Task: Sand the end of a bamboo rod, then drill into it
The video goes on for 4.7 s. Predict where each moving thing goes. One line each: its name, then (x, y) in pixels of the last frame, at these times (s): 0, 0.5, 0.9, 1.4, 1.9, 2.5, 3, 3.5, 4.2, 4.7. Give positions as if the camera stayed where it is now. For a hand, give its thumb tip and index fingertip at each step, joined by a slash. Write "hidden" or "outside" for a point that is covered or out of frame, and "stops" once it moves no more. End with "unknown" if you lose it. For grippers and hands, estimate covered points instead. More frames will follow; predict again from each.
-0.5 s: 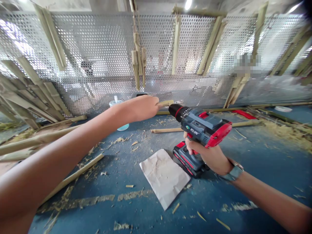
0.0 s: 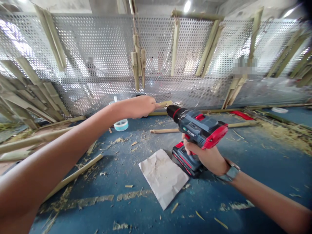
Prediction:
long bamboo rod with drilled end: (49, 136) (81, 138) (82, 156) (84, 138) (82, 135) (79, 132) (81, 136) (81, 126) (78, 128) (81, 129)
left hand: (152, 110)/(152, 116) (126, 93)/(125, 109) (138, 109)/(134, 124) (156, 108)/(151, 113) unknown

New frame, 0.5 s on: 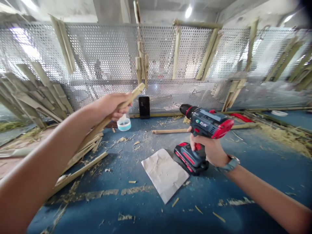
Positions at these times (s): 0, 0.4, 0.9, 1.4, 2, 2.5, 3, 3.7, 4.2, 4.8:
long bamboo rod with drilled end: (93, 135) (95, 149) (95, 135) (93, 132) (90, 129) (92, 133) (92, 124) (89, 125) (92, 127) (93, 127)
left hand: (133, 95)/(131, 109) (143, 109)/(139, 123) (159, 109)/(155, 113) unknown
right hand: (192, 138)/(190, 137) (192, 139)/(189, 135) (194, 140)/(191, 136) (193, 139)/(196, 141) (192, 138)/(193, 139) stops

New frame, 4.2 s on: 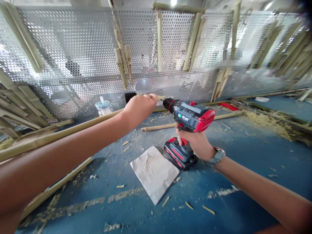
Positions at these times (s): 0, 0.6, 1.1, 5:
red and grey cordless drill: (186, 124) (186, 125) (186, 123) (310, 101)
long bamboo rod with drilled end: (61, 135) (61, 135) (58, 132) (109, 169)
left hand: (147, 102)/(151, 97) (148, 105)/(153, 100) (148, 103)/(152, 98) (131, 143)/(131, 157)
right hand: (178, 133)/(178, 134) (178, 134)/(177, 134) (178, 133)/(177, 133) (259, 109)/(264, 108)

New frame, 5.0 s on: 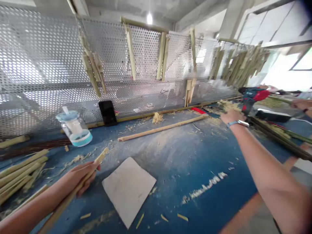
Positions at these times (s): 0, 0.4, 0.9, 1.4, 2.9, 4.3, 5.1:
long bamboo rod with drilled end: (68, 198) (10, 203) (9, 207) (20, 210) outside (2, 226) (9, 218)
left hand: (100, 160)/(103, 174) (123, 159)/(118, 162) (126, 161)/(121, 163) (128, 166)/(124, 163) (125, 169)/(123, 168) (128, 169)/(126, 175) (128, 174)/(123, 179)
right hand: (218, 113)/(221, 111) (133, 148)/(135, 150) (131, 152)/(139, 165) (131, 157)/(142, 166) (132, 161)/(144, 169) (133, 170)/(142, 178) (128, 174)/(134, 182)

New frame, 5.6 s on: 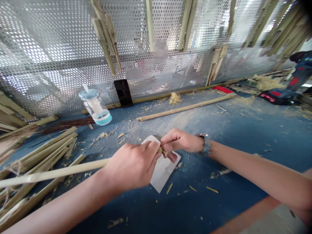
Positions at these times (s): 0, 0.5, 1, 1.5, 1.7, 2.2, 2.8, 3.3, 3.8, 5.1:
long bamboo rod with drilled end: (68, 170) (61, 175) (92, 112) hidden outside outside (198, 6) (147, 25) outside hidden
left hand: (158, 154)/(153, 156) (151, 143)/(152, 142) unknown
right hand: (164, 147)/(167, 157) (160, 139)/(165, 143) (129, 121)/(121, 162) outside (221, 3)/(235, 21) (183, 45)/(195, 57) (156, 63)/(166, 80) (139, 77)/(153, 94) (162, 33)/(170, 73) unknown

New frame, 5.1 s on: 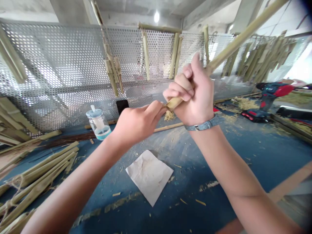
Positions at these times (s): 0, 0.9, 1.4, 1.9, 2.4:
long bamboo rod with drilled end: (229, 50) (224, 56) (213, 64) (179, 76) (178, 80)
left hand: (163, 111)/(155, 119) (168, 115)/(163, 126) (160, 132)/(158, 128) (157, 137)/(146, 144) (153, 143)/(140, 144)
right hand: (197, 41)/(194, 79) (199, 45)/(191, 83) (190, 65)/(195, 89) (167, 76)/(176, 97) (160, 84)/(175, 101)

